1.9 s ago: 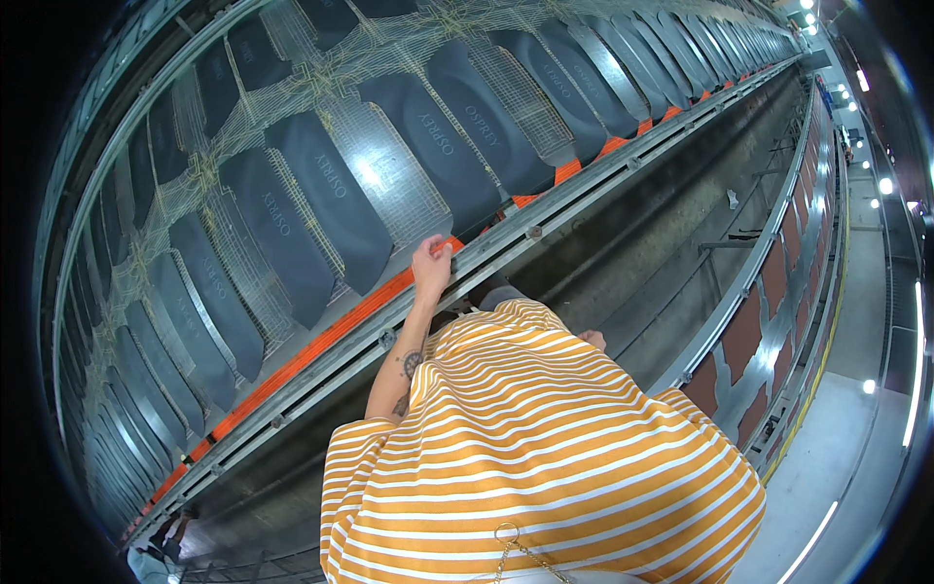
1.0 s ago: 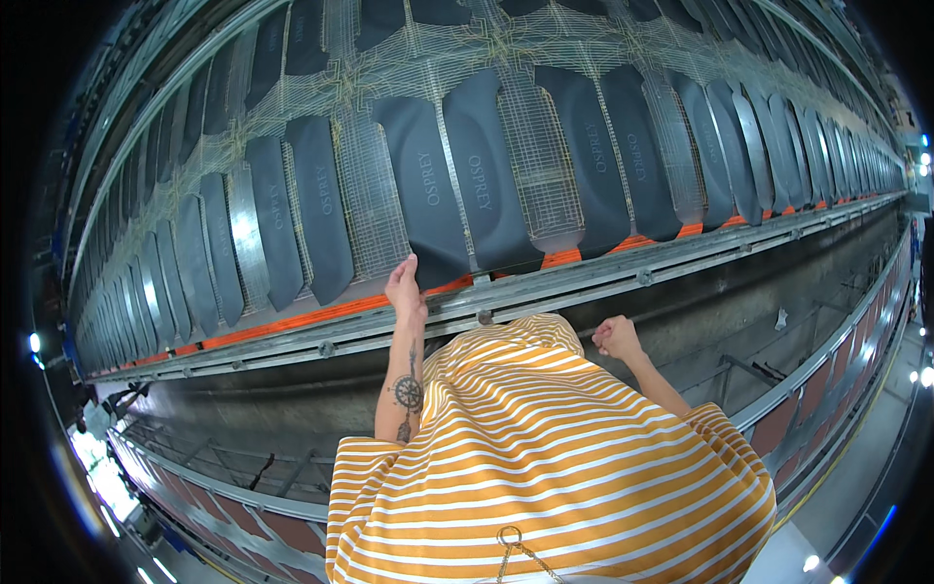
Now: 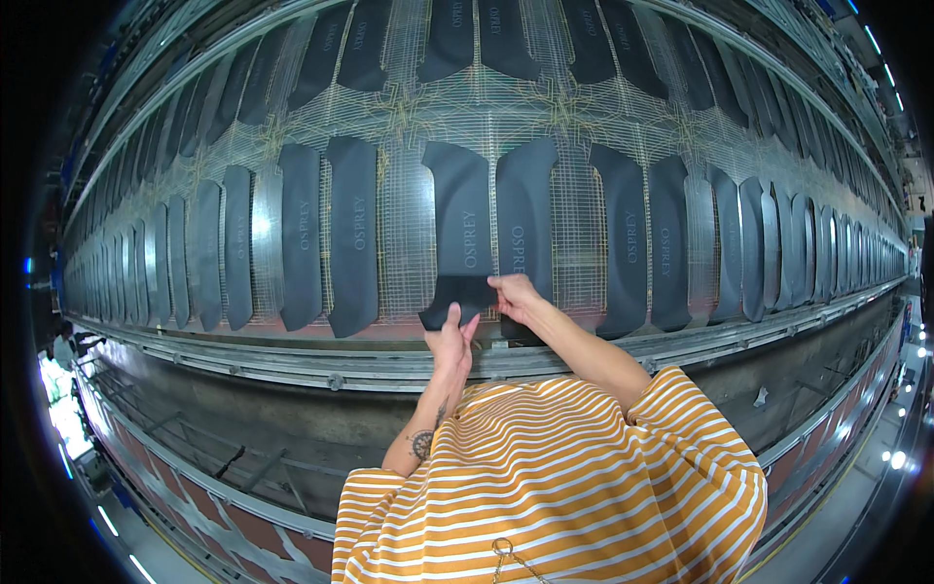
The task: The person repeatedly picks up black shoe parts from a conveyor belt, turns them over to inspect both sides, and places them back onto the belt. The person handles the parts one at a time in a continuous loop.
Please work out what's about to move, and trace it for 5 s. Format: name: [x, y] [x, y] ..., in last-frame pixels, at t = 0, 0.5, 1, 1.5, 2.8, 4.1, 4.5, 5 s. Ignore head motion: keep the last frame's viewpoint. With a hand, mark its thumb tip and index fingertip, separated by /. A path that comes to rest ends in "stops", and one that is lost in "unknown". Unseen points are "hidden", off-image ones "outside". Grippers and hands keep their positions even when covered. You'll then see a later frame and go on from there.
black Osprey shoe part: [522, 234] [522, 234] [522, 234] [522, 234] [539, 277] [523, 223] [524, 232] [524, 232]
left hand: [456, 301]/[449, 293] [442, 348]/[431, 329] [454, 323]/[455, 319] [493, 349]/[488, 337] [468, 300]/[505, 292] [518, 334]/[514, 333] [539, 328]/[535, 327] [603, 321]/[591, 312]
right hand: [490, 267]/[484, 275] [524, 121]/[499, 132] [449, 125]/[453, 120] [561, 294]/[564, 288] [557, 264]/[548, 273] [514, 107]/[516, 96] [620, 235]/[620, 227] [634, 315]/[634, 311]

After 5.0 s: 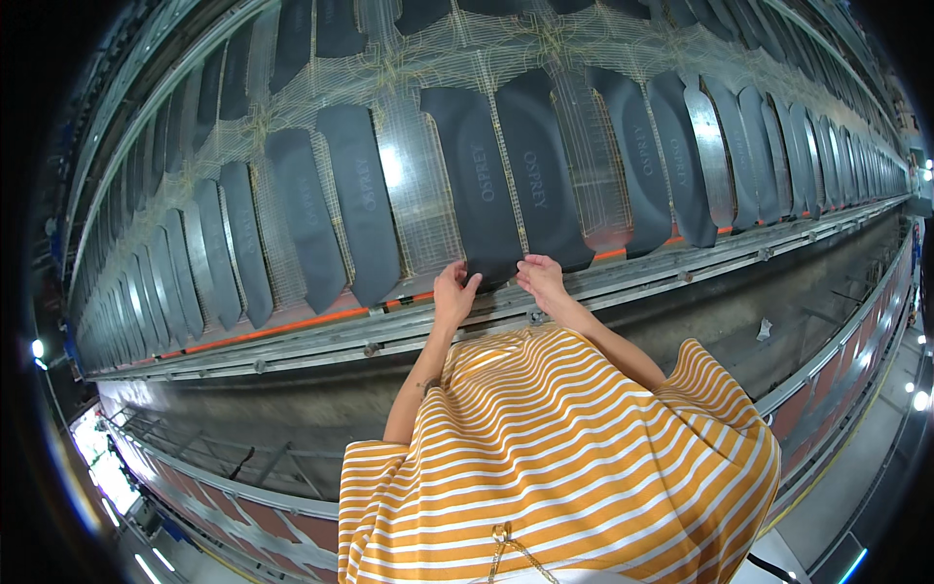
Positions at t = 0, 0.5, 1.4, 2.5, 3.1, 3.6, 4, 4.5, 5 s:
black Osprey shoe part: [476, 182] [476, 178] [468, 239] [465, 169] stops
black Osprey shoe part: [543, 172] [543, 172] [543, 172] [543, 172] [538, 173] [608, 198] [604, 221] [555, 161] [527, 160]
left hand: [475, 274]/[463, 266] [482, 259]/[486, 265] [453, 345]/[455, 331] [538, 269]/[533, 261] [522, 242]/[528, 250] [502, 208]/[553, 189] [477, 188]/[475, 180] [537, 279]/[539, 277] [542, 264]/[542, 263]
right hand: [519, 261]/[525, 256] [505, 238]/[510, 249] [475, 115]/[468, 117] [573, 247]/[581, 235] [559, 249]/[558, 253] [654, 240]/[648, 245] [717, 243]/[708, 225] [533, 51]/[530, 47] [586, 90]/[587, 80]

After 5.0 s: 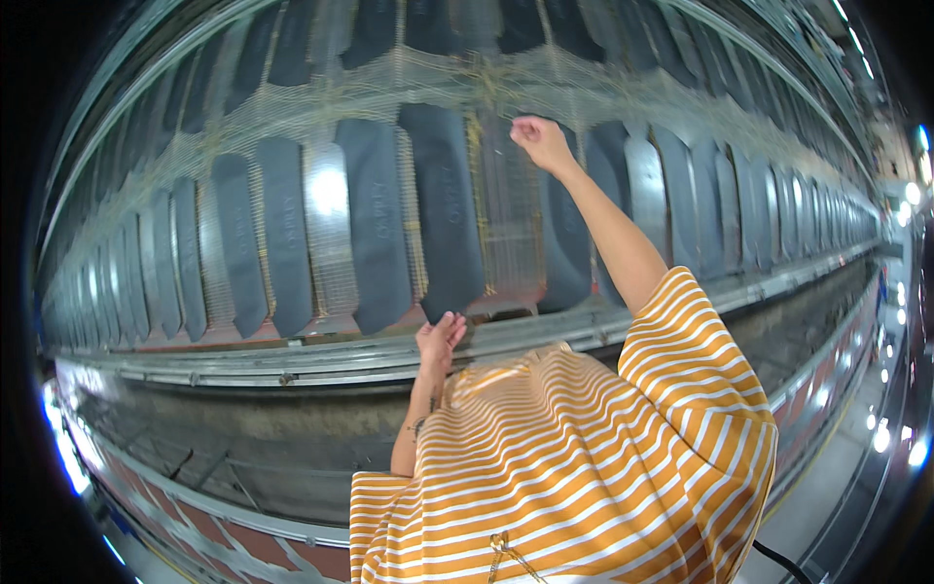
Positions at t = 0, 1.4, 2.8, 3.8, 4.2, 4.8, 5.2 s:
black Osprey shoe part: [565, 238] [634, 233] [541, 204] stops
black Osprey shoe part: [609, 175] [609, 175] [609, 175] [609, 205] [650, 186] [744, 266] [682, 217]
left hand: [450, 315]/[452, 314] [648, 278]/[639, 269] [544, 290]/[529, 283] [593, 262]/[590, 267] [640, 209]/[642, 219] [616, 226]/[634, 214] [575, 291]/[567, 286]
right hand: [514, 140]/[518, 129] [694, 181]/[666, 219] [620, 282]/[627, 282] [634, 272]/[615, 282] [668, 213]/[660, 218] [795, 294]/[788, 272] [710, 163]/[719, 166]

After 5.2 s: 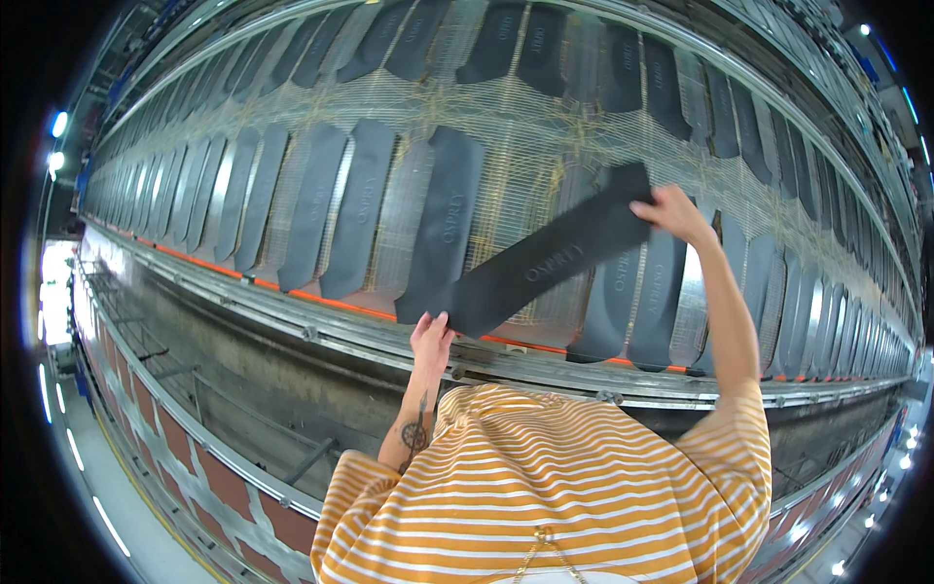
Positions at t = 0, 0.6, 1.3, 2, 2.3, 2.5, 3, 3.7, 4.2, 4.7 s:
black Osprey shoe part: [555, 263] [519, 231] [510, 236] stops
black Osprey shoe part: [610, 299] [610, 299] [610, 299] [629, 278] [661, 270] [738, 272] [682, 329] [620, 256] stops
left hand: [444, 315]/[440, 308] [482, 329]/[479, 327] [571, 343]/[568, 331] [586, 330]/[586, 327] [604, 296]/[603, 293] [689, 284]/[694, 282] [577, 248]/[586, 251] [530, 346]/[520, 343] [575, 151]/[571, 142] [736, 241]/[732, 226]
right hand: [636, 210]/[656, 219] [560, 137]/[563, 133] [612, 339]/[619, 342] [616, 329]/[601, 343] [651, 287]/[642, 295] [767, 276]/[739, 286] [726, 379]/[722, 375] [659, 195]/[661, 192] [631, 352]/[627, 348] [594, 331]/[593, 329]

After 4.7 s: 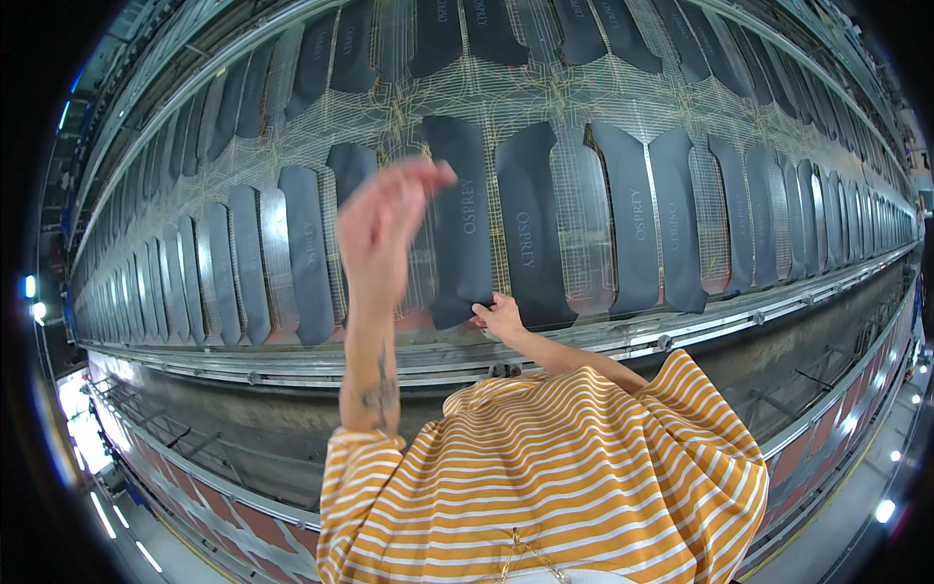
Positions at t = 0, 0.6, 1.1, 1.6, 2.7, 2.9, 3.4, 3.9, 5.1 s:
black Osprey shoe part: [533, 226] [533, 226] [532, 242] [534, 234] [553, 252] [539, 223] [513, 218] stops
left hand: [410, 197]/[423, 172] outside [537, 326]/[533, 312] [515, 295]/[518, 301] [470, 326]/[465, 321] [514, 338]/[506, 337] [527, 314]/[524, 311] [602, 298]/[595, 288] [631, 279]/[626, 275]
right hand: [473, 306]/[474, 304] [558, 298]/[572, 283] [548, 294]/[552, 289] [545, 301]/[549, 305] [620, 161]/[611, 156] [537, 120]/[533, 111] [565, 122]/[564, 110] [642, 283]/[651, 277] [646, 264]/[648, 275]

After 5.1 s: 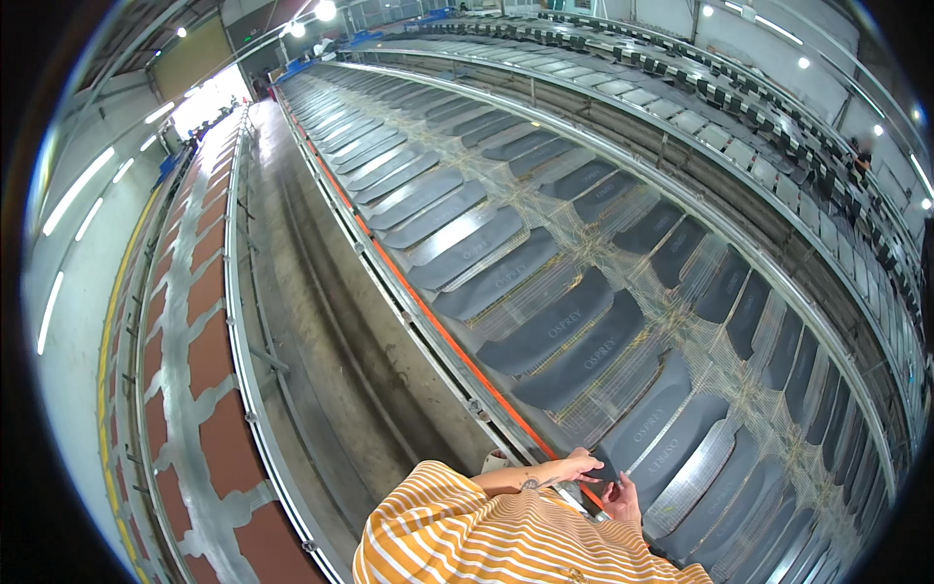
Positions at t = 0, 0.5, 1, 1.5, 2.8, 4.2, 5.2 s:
black Osprey shoe part: [642, 423] [656, 403] [661, 449] [643, 433] [628, 403] stops
black Osprey shoe part: [679, 445] [679, 445] [679, 445] [679, 445] [679, 445] [668, 446] [700, 452]
left hand: [603, 465]/[602, 463] [651, 421]/[651, 424] [622, 454]/[631, 443] [568, 464]/[575, 454] [590, 490]/[596, 481] [630, 484]/[624, 486] [676, 396]/[710, 425]
right hand: [622, 472]/[616, 480] [675, 426]/[673, 434] [746, 408]/[721, 390] [710, 398]/[712, 396] [640, 509]/[650, 510] [640, 500]/[636, 506] [719, 506]/[722, 504]

